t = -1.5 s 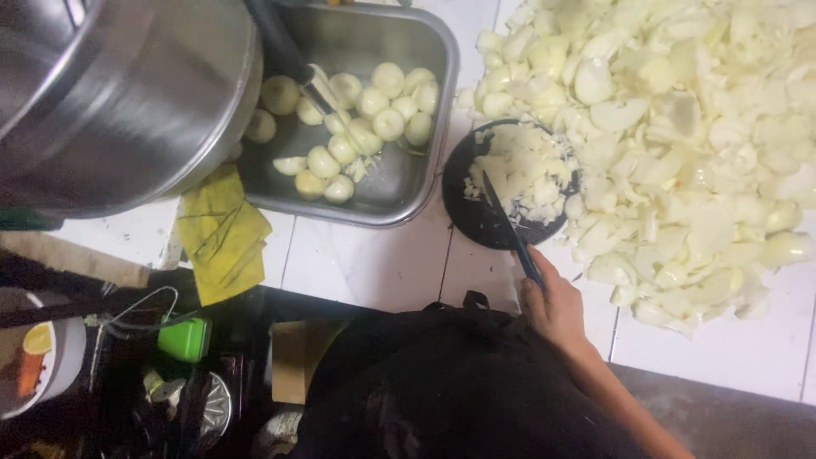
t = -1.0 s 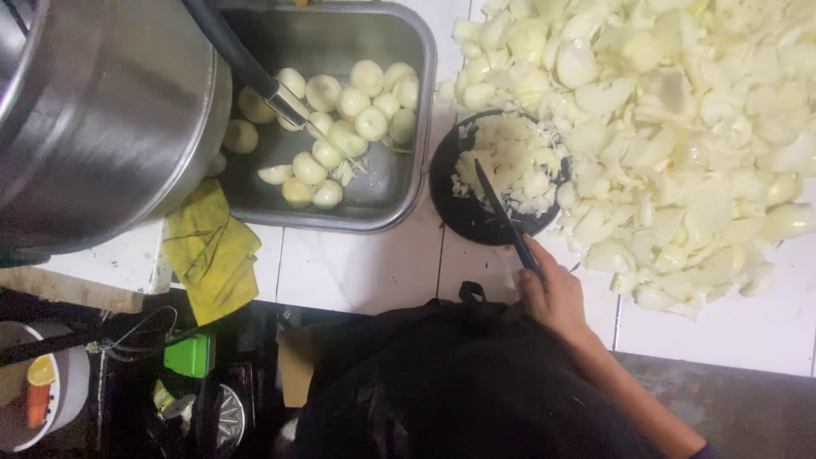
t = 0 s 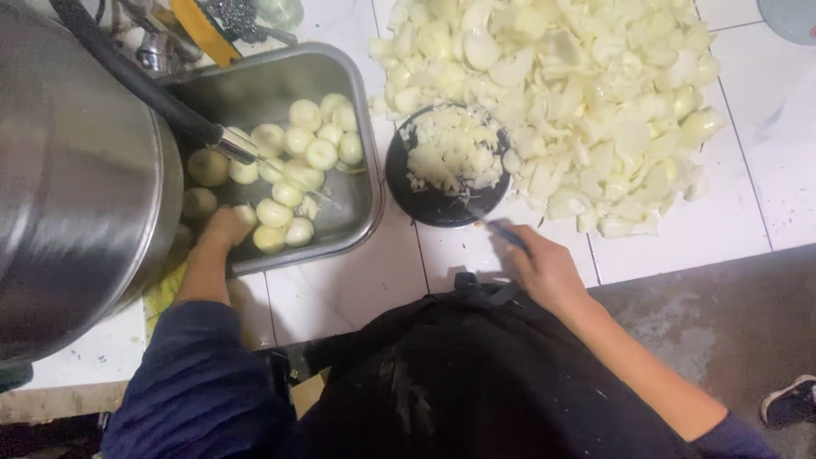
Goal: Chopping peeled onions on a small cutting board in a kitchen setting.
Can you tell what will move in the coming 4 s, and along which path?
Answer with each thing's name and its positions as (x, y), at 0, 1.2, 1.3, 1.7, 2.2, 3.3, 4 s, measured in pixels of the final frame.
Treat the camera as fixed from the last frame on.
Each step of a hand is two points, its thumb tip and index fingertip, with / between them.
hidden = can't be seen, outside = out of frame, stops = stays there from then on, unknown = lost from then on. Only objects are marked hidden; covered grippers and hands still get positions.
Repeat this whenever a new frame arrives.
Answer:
dark-handled kitchen knife: (491, 224) (454, 187) (452, 186) (445, 183) (444, 185) (444, 182) (448, 179)
peeled onion half: (243, 215) (413, 175) (414, 173) (417, 174) (418, 177) (425, 172) (428, 168)
left hand: (246, 221)/(236, 212) (411, 187)/(409, 159) (409, 187)/(412, 160) (409, 189)/(415, 158) (413, 188)/(416, 163) (420, 183)/(417, 162) (420, 181)/(419, 156)
right hand: (508, 242)/(505, 228) (469, 220)/(462, 188) (467, 219)/(460, 189) (469, 218)/(453, 189) (467, 218)/(450, 189) (463, 215)/(451, 185) (459, 216)/(452, 187)

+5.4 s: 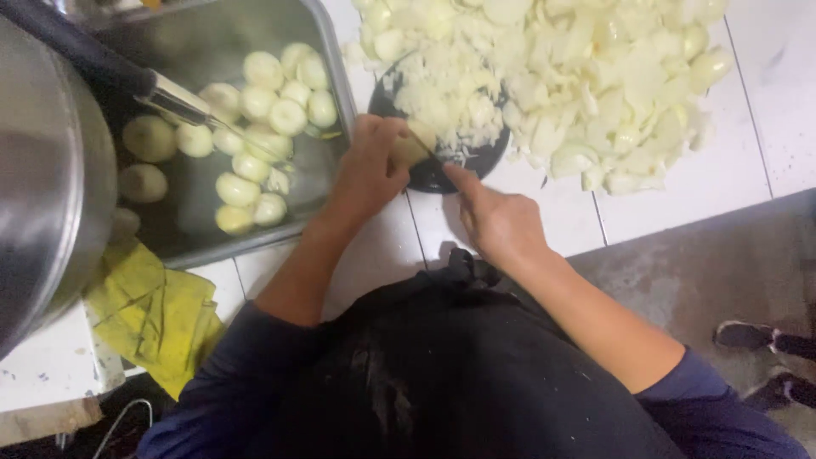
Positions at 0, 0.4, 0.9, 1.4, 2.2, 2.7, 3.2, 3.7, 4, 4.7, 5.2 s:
dark-handled kitchen knife: (437, 161) (441, 158) (447, 179) (451, 164) (457, 148) (448, 165) (454, 169) (414, 206) (356, 277) (340, 373) (344, 322)
peeled onion half: (413, 143) (420, 139) (421, 133) (424, 130) (421, 128) (420, 131) (418, 134) (403, 157) stops
small scrap of onion skin: hidden hidden hidden hidden hidden hidden (381, 157) (341, 157) (258, 289) outside hidden
left hand: (401, 164)/(403, 130) (407, 161)/(407, 125) (408, 156)/(406, 122) (412, 155)/(409, 117) (407, 150)/(397, 125) (342, 152)/(332, 140) (398, 157)/(390, 146) (327, 155)/(323, 150) (251, 296)/(241, 293) outside outside
right hand: (464, 200)/(450, 166) (462, 197)/(454, 162) (471, 216)/(458, 180) (472, 205)/(463, 167) (481, 200)/(477, 159) (473, 209)/(464, 170) (477, 213)/(472, 176) (446, 237)/(430, 206) (406, 299)/(378, 274) (382, 376)/(356, 359) (387, 344)/(368, 321)

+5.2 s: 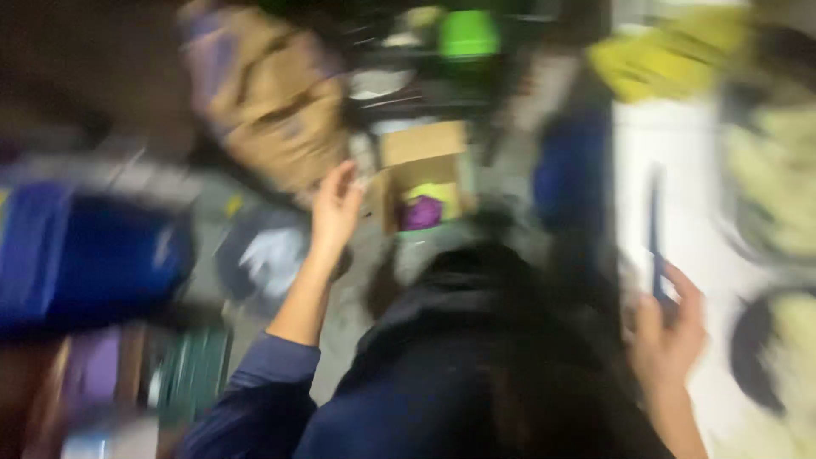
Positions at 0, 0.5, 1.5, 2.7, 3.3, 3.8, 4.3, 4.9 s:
dark-handled kitchen knife: (658, 249) outside outside (805, 402) (815, 386) (805, 316) (814, 334) outside
peeled onion half: outside outside (800, 245) outside outside outside outside outside
left hand: (363, 192)/(357, 171) (776, 231)/(808, 232) (800, 261)/outside outside (797, 287)/outside (810, 285)/outside outside (809, 273)/outside
right hand: (646, 300)/(665, 274) (776, 357)/(801, 346) (769, 365)/outside (752, 430)/(799, 420) (765, 409)/outside (743, 357)/(796, 326) (750, 370)/(805, 348) (778, 346)/outside

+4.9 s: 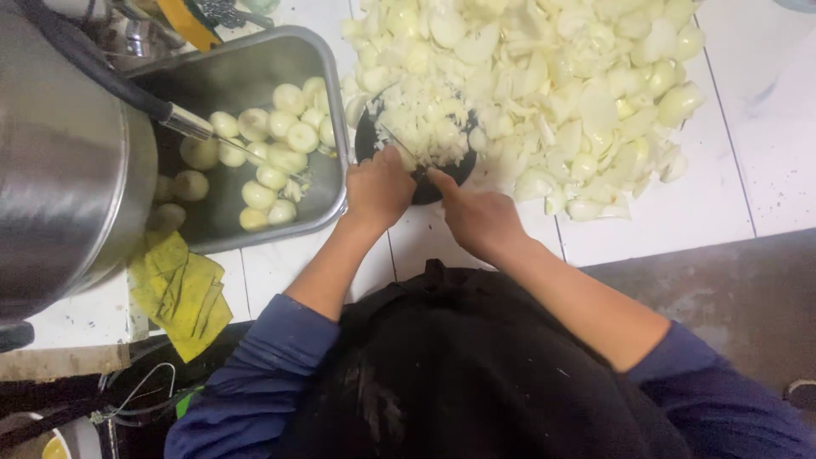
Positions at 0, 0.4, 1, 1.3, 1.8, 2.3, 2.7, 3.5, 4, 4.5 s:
dark-handled kitchen knife: (420, 164) (426, 185) (422, 183) (421, 176) (428, 178) (417, 170) (420, 164) (420, 187) (404, 168) (408, 177)
right hand: (446, 208)/(434, 171) (451, 227)/(440, 194) (448, 225)/(438, 190) (445, 216)/(429, 180) (456, 219)/(445, 186) (446, 209)/(434, 175) (450, 205)/(437, 173) (445, 229)/(435, 195) (435, 210)/(422, 178) (433, 219)/(416, 178)

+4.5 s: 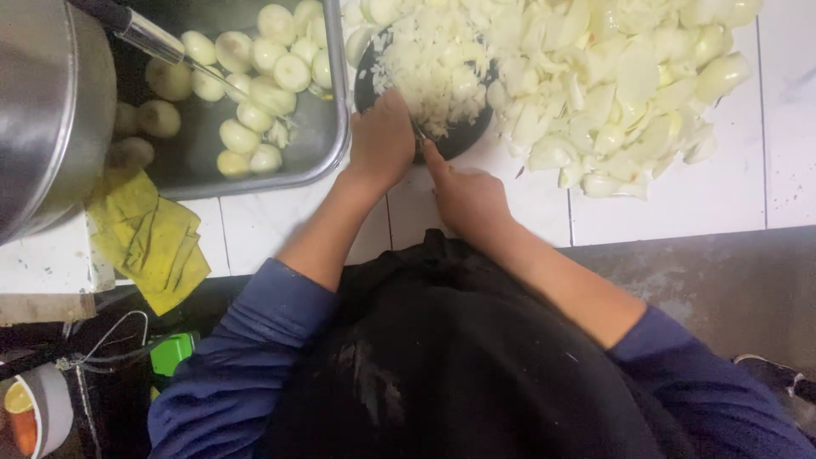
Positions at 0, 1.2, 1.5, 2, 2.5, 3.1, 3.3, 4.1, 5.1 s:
dark-handled kitchen knife: (421, 136) (407, 134) (414, 132) (423, 142) (421, 137) (443, 132) (492, 137) (514, 146) (546, 161)
peeled onion half: hidden (382, 110) (386, 113) (388, 113) (388, 108) (405, 109) hidden hidden hidden
left hand: (400, 120)/(395, 109) (384, 121)/(379, 99) (390, 131)/(380, 99) (385, 129)/(375, 97) (385, 115)/(385, 118) (395, 111)/(396, 104) (404, 100)/(406, 95) (458, 94)/(465, 77) (471, 34)/(473, 9)
right hand: (444, 186)/(430, 139) (423, 180)/(422, 139) (440, 186)/(435, 142) (447, 191)/(440, 150) (451, 190)/(430, 147) (463, 184)/(464, 144) (508, 187)/(517, 166) (525, 174)/(526, 142) (558, 202)/(562, 177)

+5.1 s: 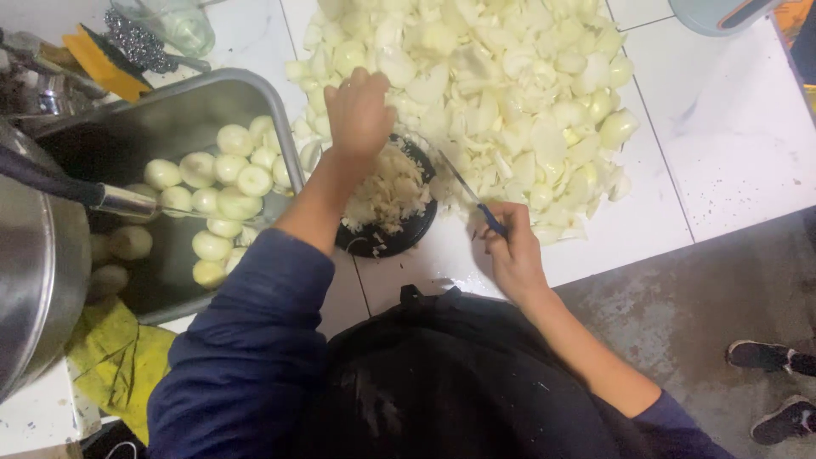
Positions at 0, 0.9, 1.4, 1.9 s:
dark-handled kitchen knife: (476, 200) (507, 204) (491, 220) (444, 229)
round black cutting board: (376, 195) (376, 195) (376, 195) (372, 235)
left hand: (391, 109)/(387, 91) (399, 68)/(392, 14) (318, 189)/(305, 173) (388, 255)/(361, 214)
right hand: (494, 233)/(492, 212) (512, 222)/(507, 217) (470, 238)/(460, 224) (426, 242)/(419, 238)

